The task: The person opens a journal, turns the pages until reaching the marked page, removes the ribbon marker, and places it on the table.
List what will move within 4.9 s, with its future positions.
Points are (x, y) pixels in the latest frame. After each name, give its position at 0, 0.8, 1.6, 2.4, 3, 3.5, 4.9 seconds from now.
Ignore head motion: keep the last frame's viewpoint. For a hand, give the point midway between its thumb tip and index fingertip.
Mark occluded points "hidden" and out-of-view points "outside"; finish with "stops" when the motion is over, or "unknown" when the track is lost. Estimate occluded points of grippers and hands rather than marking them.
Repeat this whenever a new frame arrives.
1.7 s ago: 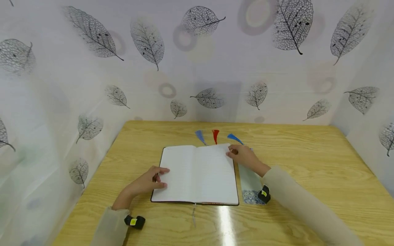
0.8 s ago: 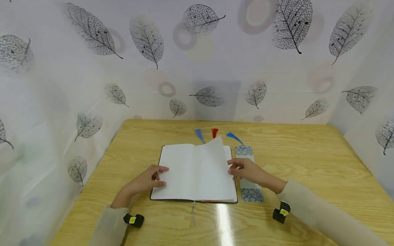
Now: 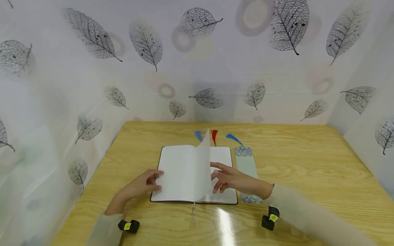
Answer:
left hand: (162, 180) (155, 175) (162, 169) (168, 178) stops
right hand: (211, 168) (189, 177) (185, 180) (202, 159) (218, 151) (222, 151) (225, 150)

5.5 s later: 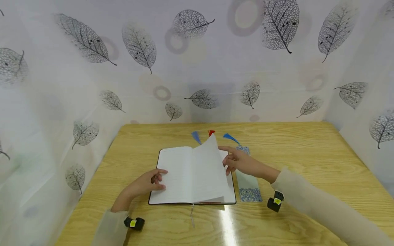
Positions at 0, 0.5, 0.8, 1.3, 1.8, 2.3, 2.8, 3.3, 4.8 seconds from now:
left hand: (166, 181) (164, 183) (162, 183) (153, 176) (153, 166) (165, 174) (168, 178) (169, 179) (158, 179)
right hand: (221, 153) (212, 160) (202, 170) (190, 179) (187, 183) (186, 183) (212, 157) (222, 151) unknown

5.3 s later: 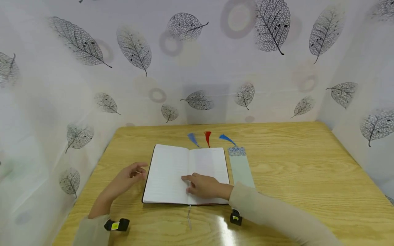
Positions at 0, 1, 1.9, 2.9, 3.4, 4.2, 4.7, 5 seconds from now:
left hand: (147, 171) (164, 182) (164, 182) (163, 181) (163, 181) (161, 180) (157, 178) (149, 169)
right hand: (183, 185) (199, 162) (215, 152) (210, 153) (211, 153) (218, 156) (195, 164) (185, 179)

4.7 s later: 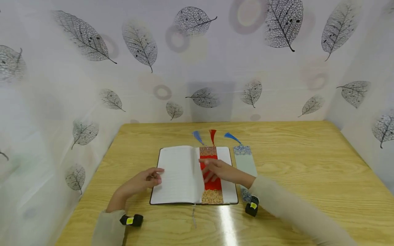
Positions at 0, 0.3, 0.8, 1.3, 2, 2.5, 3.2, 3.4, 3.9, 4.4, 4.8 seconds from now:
red bookmark with light blue tassel: (211, 176) (211, 176) (211, 176) (211, 176) (210, 174) (209, 173) (212, 174) (213, 175) (213, 175) (213, 177) (217, 170)
left hand: (162, 176) (154, 167) (162, 167) (169, 178) stops
right hand: (200, 163) (190, 178) (186, 184) (197, 167) (211, 154) (210, 153) (212, 154) (212, 154) (213, 154) (214, 154) (220, 144)

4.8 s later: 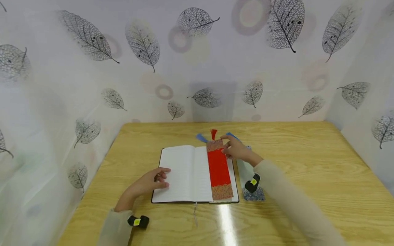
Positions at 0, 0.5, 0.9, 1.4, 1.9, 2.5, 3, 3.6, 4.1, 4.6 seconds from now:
red bookmark with light blue tassel: (219, 169) (240, 146) (260, 155) (270, 167) (267, 171) (266, 172) (262, 167) stops
right hand: (222, 143) (251, 124) (268, 134) (273, 145) (271, 149) (269, 150) (247, 143) (224, 149) (222, 150) (226, 152)

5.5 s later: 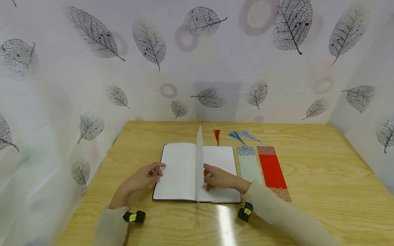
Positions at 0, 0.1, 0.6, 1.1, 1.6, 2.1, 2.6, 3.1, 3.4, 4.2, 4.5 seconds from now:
left hand: (163, 172) (161, 170) (158, 161) (171, 173) (173, 178) (173, 178) (172, 177) (167, 174) (161, 169) (166, 169) (168, 173)
right hand: (198, 172) (194, 174) (190, 177) (190, 178) (218, 156) (227, 151) (228, 155) (213, 156) (198, 174) (191, 179) (193, 175)

